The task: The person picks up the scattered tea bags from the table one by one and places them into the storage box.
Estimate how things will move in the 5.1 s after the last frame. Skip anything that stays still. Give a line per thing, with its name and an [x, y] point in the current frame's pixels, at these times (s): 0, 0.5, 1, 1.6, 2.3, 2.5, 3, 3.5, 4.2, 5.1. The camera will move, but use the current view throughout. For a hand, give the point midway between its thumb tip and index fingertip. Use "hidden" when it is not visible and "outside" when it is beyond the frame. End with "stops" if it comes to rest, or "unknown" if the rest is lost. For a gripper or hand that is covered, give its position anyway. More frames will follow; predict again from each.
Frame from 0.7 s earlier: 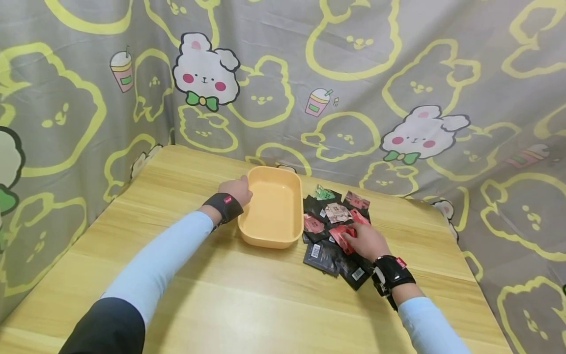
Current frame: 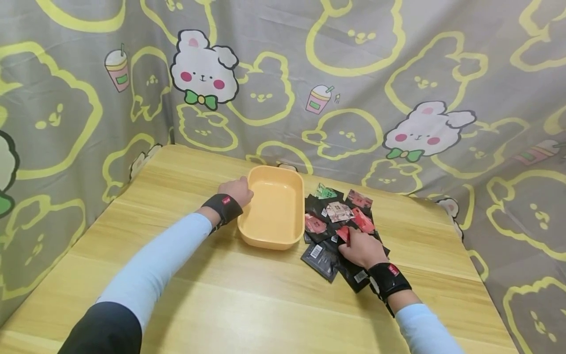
red and black tea bag: [344, 235] [342, 234] [345, 227] [329, 208] [294, 187] [285, 184] [275, 185] [270, 202] stops
right hand: [352, 239] [353, 241] [358, 230] [341, 209] [305, 189] [296, 185] [285, 183] [279, 201] [285, 199] unknown

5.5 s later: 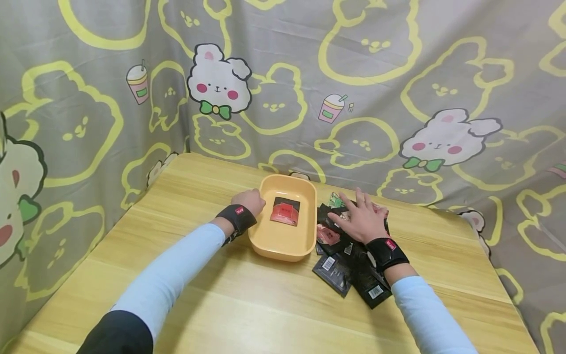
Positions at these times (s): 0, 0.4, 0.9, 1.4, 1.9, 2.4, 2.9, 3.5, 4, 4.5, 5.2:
beige and black tea bag: [347, 220] [347, 220] [347, 220] [344, 219] [346, 221] [351, 215] [351, 208] [326, 197] [302, 192] [285, 190] [283, 210]
right hand: [342, 204] [351, 210] [349, 214] [350, 217] [354, 232] [362, 225] [362, 219] [343, 204] [320, 197] [301, 197] [287, 205]

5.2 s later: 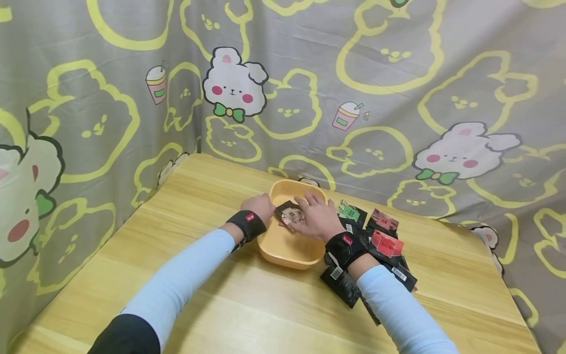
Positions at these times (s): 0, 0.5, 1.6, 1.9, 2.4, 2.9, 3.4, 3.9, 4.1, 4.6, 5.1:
red and black tea bag: [386, 245] [386, 245] [386, 245] [390, 242] [386, 236] [386, 227] [335, 205] [304, 199] [298, 198] [288, 212] [288, 212]
right hand: [298, 211] [324, 211] [383, 241] [385, 250] [391, 245] [391, 234] [348, 209] [319, 200] [313, 199] [296, 211] [308, 212]

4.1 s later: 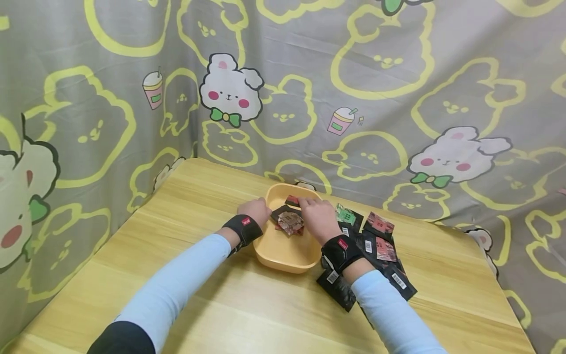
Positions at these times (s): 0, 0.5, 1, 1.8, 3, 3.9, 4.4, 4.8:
red and black tea bag: [294, 202] [284, 215] stops
black tea bag with barcode: [338, 230] [338, 230] [338, 230] [338, 230] [333, 229] [334, 226] [342, 221] [334, 211]
right hand: [309, 202] [291, 214] [304, 215] [346, 215] [339, 231] [348, 234] [358, 229] [349, 217]

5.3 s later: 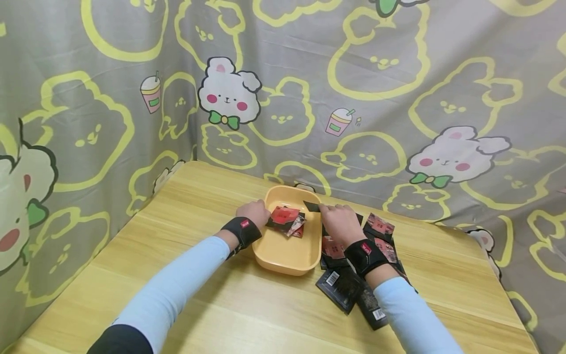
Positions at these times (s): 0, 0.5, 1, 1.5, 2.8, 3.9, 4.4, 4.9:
black tea bag with barcode: [312, 206] [296, 204] [292, 220] stops
pink and black tea bag: [333, 249] [333, 249] [333, 249] [333, 249] [334, 248] [340, 229] [318, 223] [282, 244]
right hand: [328, 211] [313, 207] [302, 221] [327, 223] [334, 257] [350, 238] [327, 226] [288, 238]

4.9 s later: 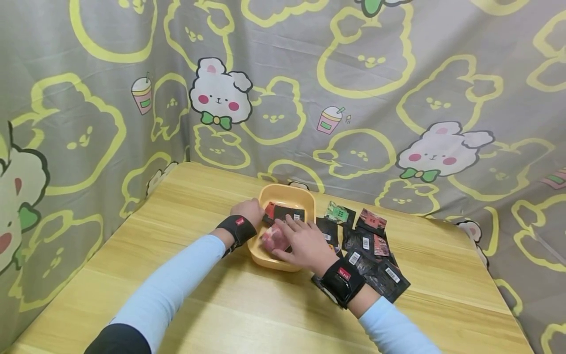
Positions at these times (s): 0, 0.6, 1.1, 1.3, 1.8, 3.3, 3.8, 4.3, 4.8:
dark gray tea bag with barcode: [323, 285] [323, 285] [323, 285] [323, 285] [329, 276] [296, 213] [284, 240] stops
right hand: [281, 235] [293, 237] [332, 265] [333, 274] [338, 277] [301, 219] [286, 234] [312, 238] [356, 248]

